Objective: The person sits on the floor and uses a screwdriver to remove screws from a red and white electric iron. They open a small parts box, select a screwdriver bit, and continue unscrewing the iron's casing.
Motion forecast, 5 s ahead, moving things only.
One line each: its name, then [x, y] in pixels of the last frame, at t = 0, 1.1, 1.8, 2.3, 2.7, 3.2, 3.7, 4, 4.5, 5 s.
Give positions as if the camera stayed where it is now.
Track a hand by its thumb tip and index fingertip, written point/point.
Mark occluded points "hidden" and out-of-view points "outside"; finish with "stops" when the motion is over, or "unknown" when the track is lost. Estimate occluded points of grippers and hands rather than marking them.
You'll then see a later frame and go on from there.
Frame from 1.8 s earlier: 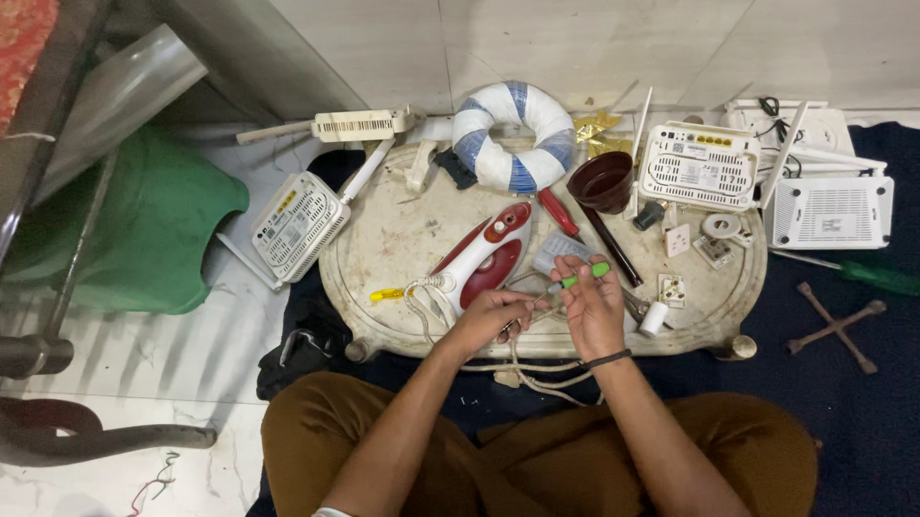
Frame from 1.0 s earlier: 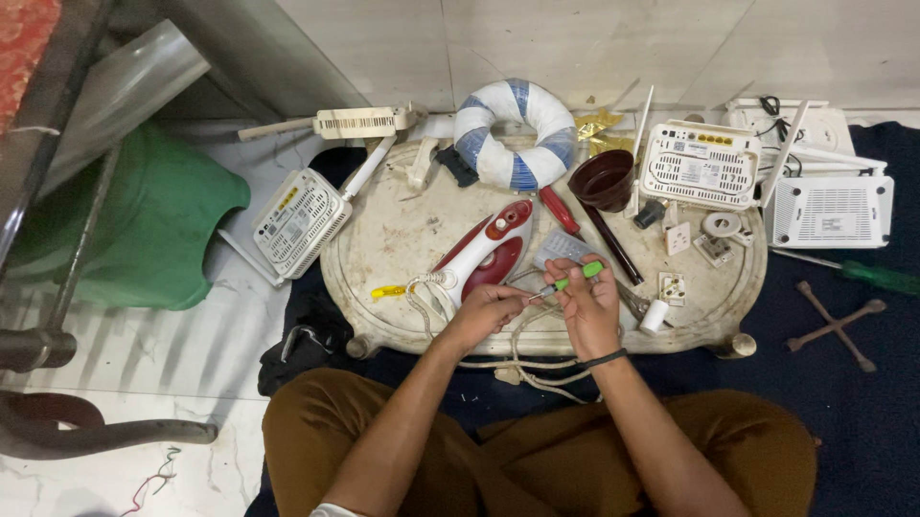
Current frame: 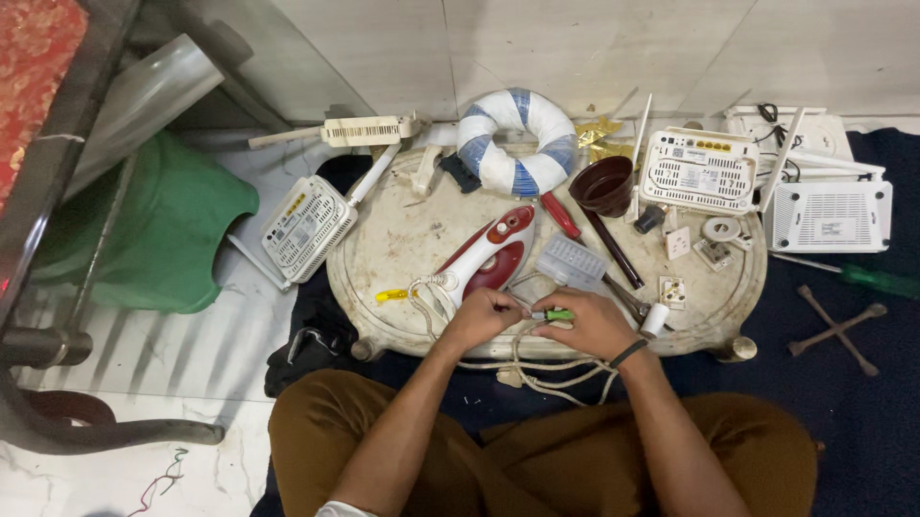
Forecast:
green-handled screwdriver: [543, 314] [531, 315] [534, 313] [534, 307] [541, 289] [509, 309] [508, 319] [514, 309] [524, 305] [525, 311]
clear plastic screwdriver bit box: [572, 263] [572, 263] [572, 263] [572, 263] [572, 263] [570, 264] [565, 267] [556, 279] stops
left hand: [522, 315]/[524, 314] [525, 311]/[525, 317] [523, 309]/[526, 314] [523, 302]/[524, 309] [501, 273]/[524, 278] [497, 266]/[512, 278] [519, 289]/[533, 295] [533, 302]/[537, 291] [529, 310]/[536, 299] [533, 315]/[544, 302]
right hand: [535, 333]/[536, 310] [529, 324]/[536, 311] [528, 322]/[530, 306] [532, 319]/[535, 305] [547, 297]/[545, 290] [570, 290]/[578, 256] [569, 287]/[587, 252] [574, 281]/[573, 263] [590, 267]/[612, 265] [576, 277]/[581, 265]

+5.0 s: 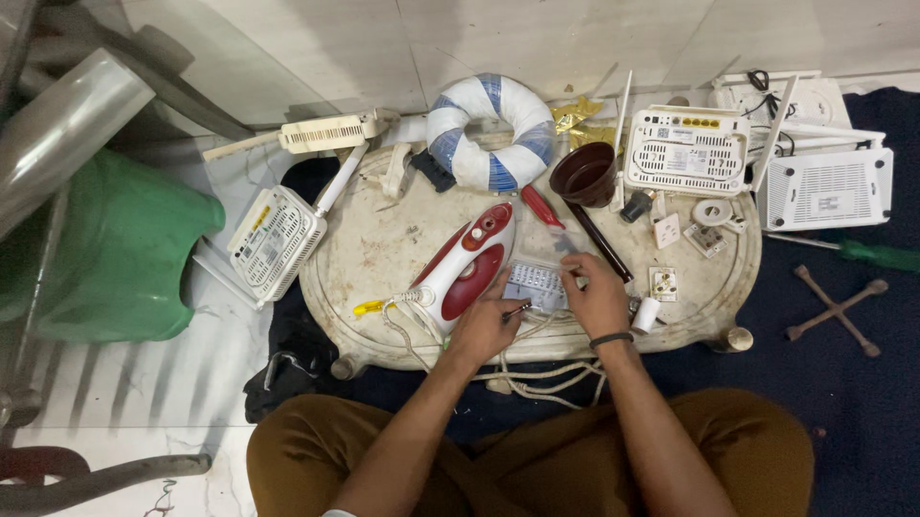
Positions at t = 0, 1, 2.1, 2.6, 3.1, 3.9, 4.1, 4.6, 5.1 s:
green-handled screwdriver: [510, 313] [522, 328] [521, 324] [521, 325] [515, 317] [506, 301] stops
left hand: [519, 317]/[529, 302] [533, 332]/[545, 314] [530, 330]/[543, 313] [529, 328]/[542, 313] [531, 319]/[538, 304] [527, 297]/[532, 302] [526, 297]/[533, 302] [526, 300]/[524, 314] [526, 301]/[517, 320]
right hand: [562, 275]/[567, 261] [548, 285]/[549, 277] [552, 278]/[554, 276] [549, 279]/[550, 277] [552, 267]/[553, 263] [537, 276]/[532, 275] [537, 277]/[532, 276] [536, 282]/[534, 277] [533, 286]/[529, 281]

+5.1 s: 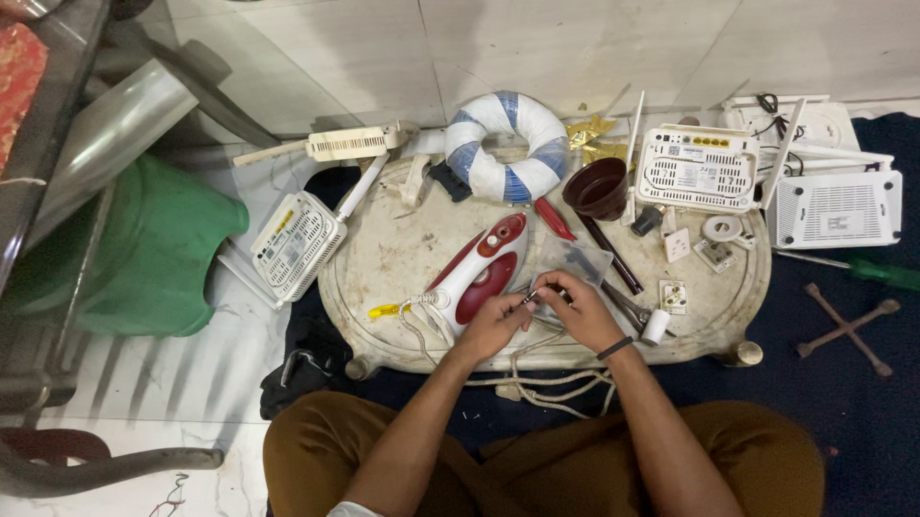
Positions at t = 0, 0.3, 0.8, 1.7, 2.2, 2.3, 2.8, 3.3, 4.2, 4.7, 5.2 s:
green-handled screwdriver: [512, 309] [510, 308] [509, 316] [510, 321] [512, 288] [508, 286] [505, 300] [511, 312] [505, 308] [493, 313] [491, 307]
left hand: [533, 307]/[524, 326] [532, 304]/[531, 317] [536, 320]/[550, 311] [536, 330]/[547, 318] [522, 289]/[537, 296] [518, 287]/[533, 292] [519, 306]/[530, 285] [511, 321]/[529, 305] [513, 315]/[515, 305] [514, 289]/[516, 296] [520, 298]/[510, 283]
right hand: [541, 293]/[537, 289] [538, 297]/[531, 287] [531, 320]/[528, 305] [530, 332]/[527, 319] [583, 261]/[589, 245] [588, 263]/[605, 239] [596, 259]/[594, 246] [583, 270]/[576, 262] [564, 288]/[563, 263] [548, 309]/[561, 264] [555, 303]/[555, 265]

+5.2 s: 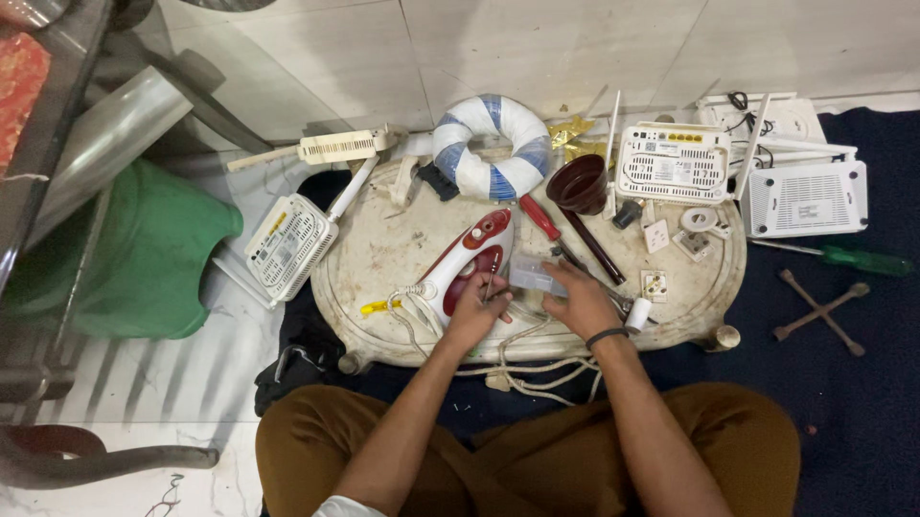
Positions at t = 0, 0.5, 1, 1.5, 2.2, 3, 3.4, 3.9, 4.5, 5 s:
green-handled screwdriver: [483, 303] [493, 292] [491, 292] [492, 293] [511, 297] [515, 300] [516, 300] [516, 301] [497, 292] [496, 291]
clear plastic screwdriver bit box: [538, 276] [526, 287] [527, 286] [529, 286] [534, 290] [529, 286] [525, 283] [525, 282] [545, 253] [579, 247]
left hand: [511, 293]/[502, 280] [511, 298]/[508, 260] [515, 297]/[505, 265] [516, 297]/[510, 269] [512, 303]/[523, 285] [515, 316]/[525, 273] [513, 314]/[523, 271] [514, 315]/[522, 269] [505, 292]/[502, 250] [508, 291]/[508, 265]
right hand: [545, 297]/[544, 261] [536, 304]/[530, 272] [539, 300]/[536, 271] [537, 297]/[536, 271] [533, 301]/[537, 271] [542, 296]/[543, 268] [537, 292]/[540, 267] [533, 294]/[539, 268] [548, 269]/[568, 245] [581, 270]/[584, 242]

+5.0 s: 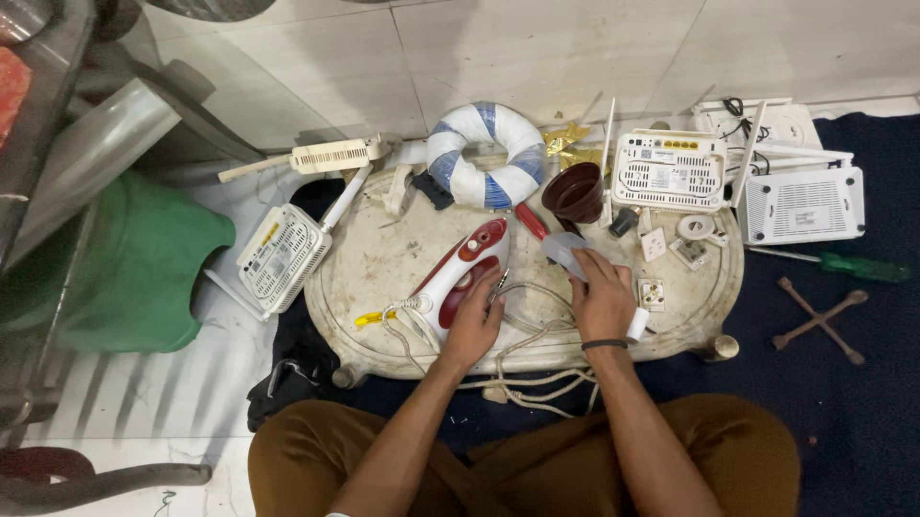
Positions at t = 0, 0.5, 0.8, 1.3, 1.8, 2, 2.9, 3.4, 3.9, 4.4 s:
green-handled screwdriver: [490, 300] [490, 301] [490, 300] [487, 301] [497, 315] [500, 313] [523, 307] [535, 302] [529, 292] [526, 291]
clear plastic screwdriver bit box: [572, 256] [577, 261] [583, 263] [596, 265] stops
red and white electric iron: [459, 276] [459, 276] [459, 276] [459, 276] [459, 276] [459, 276] [462, 283] [463, 303] stops
left hand: [502, 300]/[502, 274] [501, 300]/[502, 276] [501, 299]/[502, 275] [501, 298]/[508, 286] [503, 299]/[516, 292] [504, 295]/[514, 287] [461, 283]/[458, 246] [464, 310]/[474, 276] [503, 307]/[493, 281] [505, 313]/[491, 283]
right hand: [574, 278]/[577, 250] [550, 286]/[550, 260] [540, 290]/[550, 263] [548, 288]/[577, 256] [519, 295]/[516, 284] [508, 320]/[513, 275] [520, 316]/[512, 306] [530, 312]/[526, 314] [524, 300]/[519, 284] [523, 303]/[522, 282]

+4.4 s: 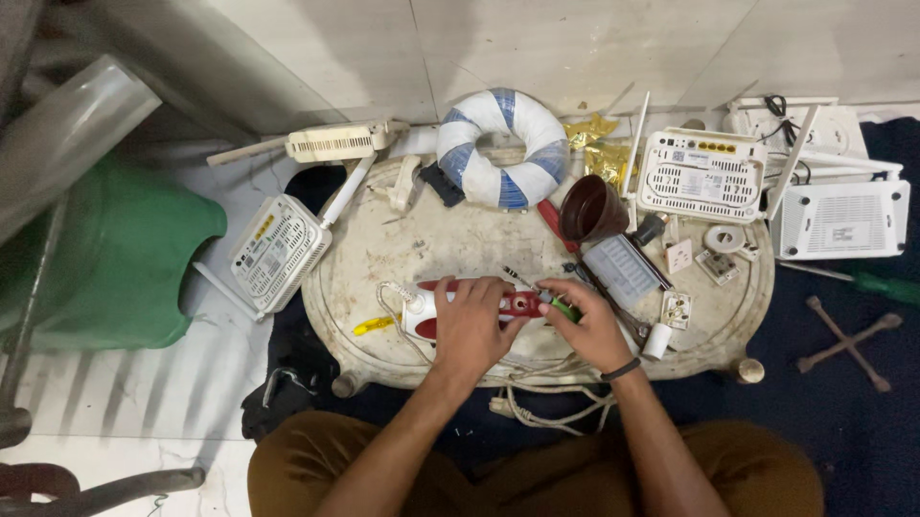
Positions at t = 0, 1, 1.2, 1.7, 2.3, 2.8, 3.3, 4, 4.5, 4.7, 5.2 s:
green-handled screwdriver: [546, 296] [548, 296] [549, 295] [550, 293] [550, 295] [551, 289] [550, 289] [556, 286] [556, 290] [559, 289] [562, 277]
left hand: [523, 321]/[509, 288] [523, 325]/[506, 290] [519, 321]/[505, 291] [515, 315]/[504, 294] [505, 321]/[503, 295] [517, 321]/[502, 291] [516, 322]/[503, 295] [520, 319]/[502, 293] [517, 311]/[502, 303] [507, 295]/[494, 296] [539, 294]/[494, 278]
right hand: [543, 309]/[542, 286] [536, 321]/[545, 292] [537, 319]/[547, 288] [536, 311]/[544, 281] [537, 312]/[544, 280] [537, 310]/[542, 275] [535, 311]/[544, 272] [535, 309]/[544, 267] [534, 312]/[533, 298] [537, 311]/[535, 297] [542, 293]/[541, 272]

